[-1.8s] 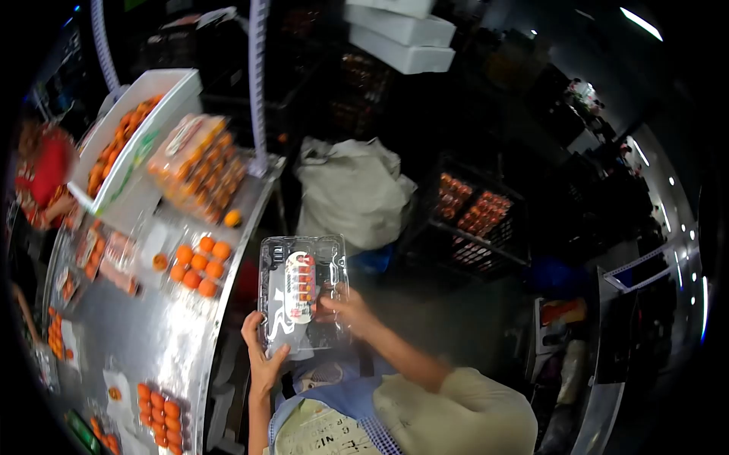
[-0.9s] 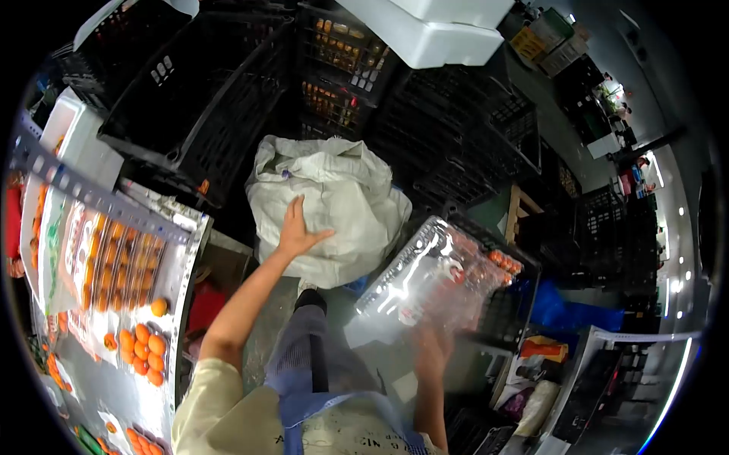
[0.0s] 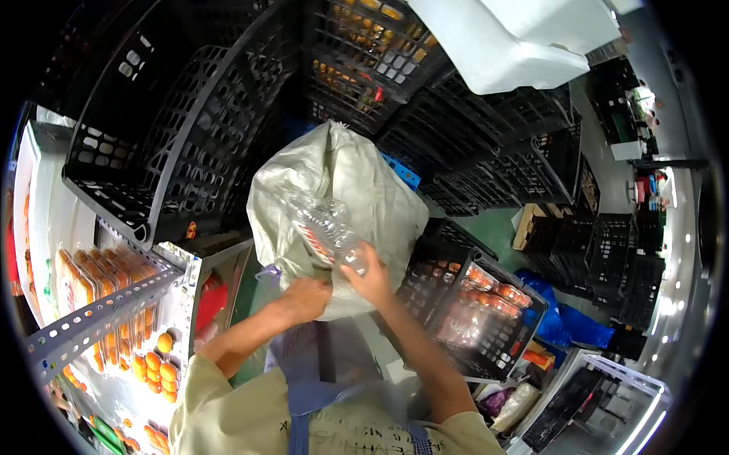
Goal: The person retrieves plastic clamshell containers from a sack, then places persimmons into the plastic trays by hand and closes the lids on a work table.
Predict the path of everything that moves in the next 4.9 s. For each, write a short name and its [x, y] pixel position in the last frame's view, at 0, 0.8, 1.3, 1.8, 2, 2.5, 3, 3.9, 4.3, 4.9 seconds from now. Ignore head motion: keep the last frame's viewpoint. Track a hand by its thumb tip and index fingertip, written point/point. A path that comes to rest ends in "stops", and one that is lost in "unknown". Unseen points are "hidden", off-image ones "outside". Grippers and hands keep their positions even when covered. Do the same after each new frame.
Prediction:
white woven sack: [336, 210] [357, 233] [344, 249] [346, 229] [333, 212] [337, 223] stops
clear clamshell filled with persimmons: [464, 321] [464, 321] [464, 321] [464, 321] [464, 321] [458, 324] [460, 322] [481, 333] [501, 377] outside
left hand: [323, 297]/[325, 290] [366, 360]/[393, 352] [383, 404]/[402, 389] [323, 198]/[332, 185] [302, 131]/[299, 128] [310, 255]/[309, 239] [341, 329]/[340, 324] [320, 370]/[321, 368] [316, 390]/[314, 384] outside
right hand: [342, 269]/[360, 242] [341, 268]/[341, 256] [325, 270]/[326, 261] [361, 238]/[359, 230] [450, 238]/[452, 226] [478, 313]/[481, 312] [451, 316]/[453, 309] [486, 344]/[487, 339] [512, 403]/[524, 393] outside

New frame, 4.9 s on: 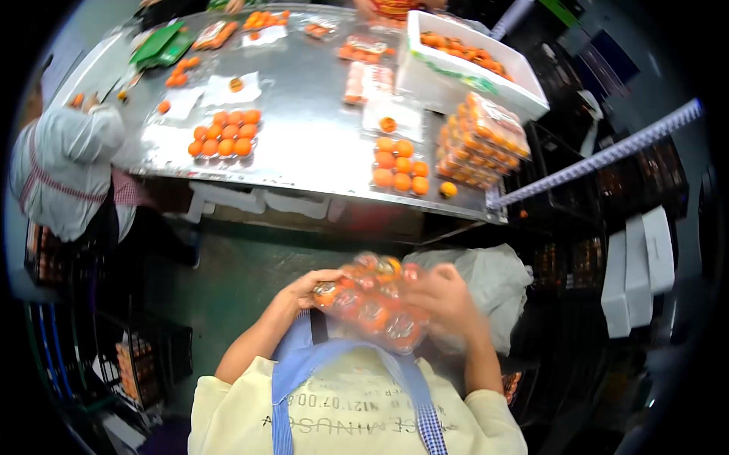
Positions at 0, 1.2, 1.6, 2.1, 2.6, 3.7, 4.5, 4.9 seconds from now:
clear clamshell filled with persimmons: [374, 300] [303, 125] [289, 125] [290, 118] [291, 113] [296, 107] [292, 121] [296, 117]
left hand: [336, 269]/[351, 271] [275, 139]/[286, 139] [250, 141]/[262, 141] [268, 158]/[267, 146] [270, 156]/[268, 154] [285, 113]/[283, 104] [281, 159]/[287, 166] [274, 155]/[280, 159]
right hand: [422, 308]/[410, 300] [311, 112]/[308, 108] [288, 116]/[299, 116] [291, 116]/[300, 113] [275, 152]/[264, 136] [305, 151]/[309, 141] [288, 124]/[289, 105] [278, 143]/[268, 125]

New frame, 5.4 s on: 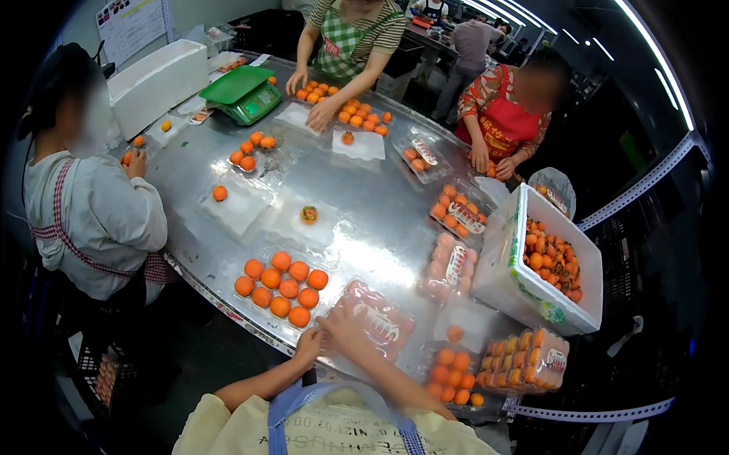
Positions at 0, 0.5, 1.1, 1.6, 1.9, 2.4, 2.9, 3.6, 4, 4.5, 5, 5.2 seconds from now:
clear clamshell filled with persimmons: [371, 322] [372, 323] [374, 320] [367, 323] [370, 323] [372, 322] [364, 327] stops
left hand: [323, 333]/[328, 334] [326, 332]/[324, 337] [328, 337]/[328, 337] [327, 334]/[325, 336] [327, 343]/[318, 328] [371, 267]/[368, 268] [361, 256]/[350, 268] [360, 256]/[354, 230] [361, 258]/[364, 241] [359, 263]/[363, 244] [353, 258]/[356, 246] [359, 259]/[362, 244]
right hand: [327, 334]/[321, 319] [328, 338]/[324, 321] [344, 324]/[337, 312] [373, 299]/[367, 285] [368, 293]/[367, 283] [404, 269]/[415, 256] [419, 308]/[425, 302] [417, 290]/[411, 303] [414, 297]/[414, 309] [418, 303]/[421, 304] [388, 310]/[391, 303] [381, 317]/[389, 304]

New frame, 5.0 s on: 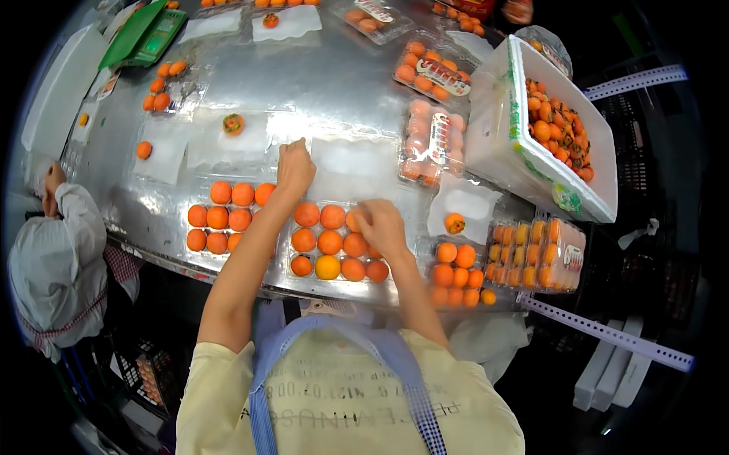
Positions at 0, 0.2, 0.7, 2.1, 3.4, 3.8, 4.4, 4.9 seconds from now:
light orange persimmon: [357, 220] [357, 219] [384, 214] hidden hidden [501, 300] stops
yellow persimmon: [327, 267] [327, 267] [327, 267] [354, 271] [508, 296] [509, 296] [514, 308] [514, 308]
left hand: [303, 160]/[303, 143] [308, 159]/[306, 140] [295, 240]/[298, 227] [288, 264]/[292, 256] [309, 267]/[313, 261] [307, 260]/[312, 257] [445, 288]/[428, 239] [429, 279]/[392, 208]
right hand: [361, 216]/[362, 205] [354, 225]/[360, 207] [397, 211]/[380, 201] [356, 282]/[351, 257] [510, 291]/[516, 292] [505, 298]/[510, 299] [452, 228]/[431, 175] [450, 278]/[410, 302]

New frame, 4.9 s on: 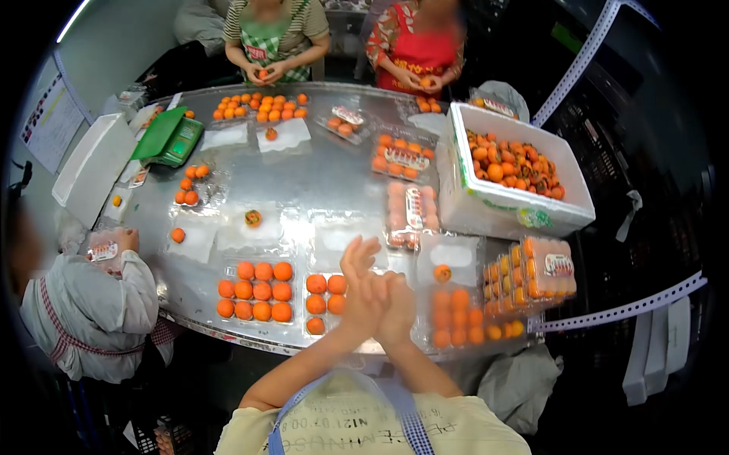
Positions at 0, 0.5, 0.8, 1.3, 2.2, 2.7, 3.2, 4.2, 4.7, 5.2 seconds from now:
left hand: [392, 281]/[356, 236] [405, 302]/[390, 249] [439, 381]/[463, 319] [503, 453]/[544, 415] outside/[533, 446] outside/[540, 444] outside/[525, 447] [517, 428]/[529, 406] unknown
right hand: [403, 274]/[381, 298] [409, 284]/[394, 235] [453, 232]/[437, 206] [389, 303]/[381, 295] [379, 322]/[377, 318] [373, 315]/[368, 310] [387, 326]/[381, 319] [391, 322]/[383, 319] unknown

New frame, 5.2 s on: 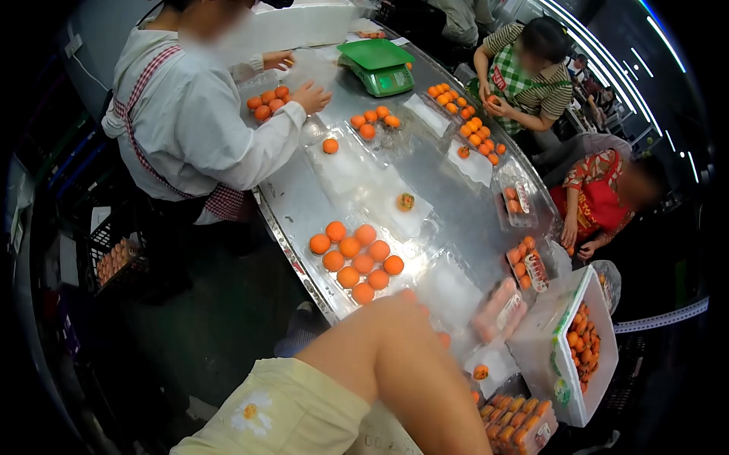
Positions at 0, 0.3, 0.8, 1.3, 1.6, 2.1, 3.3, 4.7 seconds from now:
red-orange persimmon: [419, 313] [419, 313] [419, 313] [419, 313] [420, 312] [418, 314] [413, 321] [408, 324]

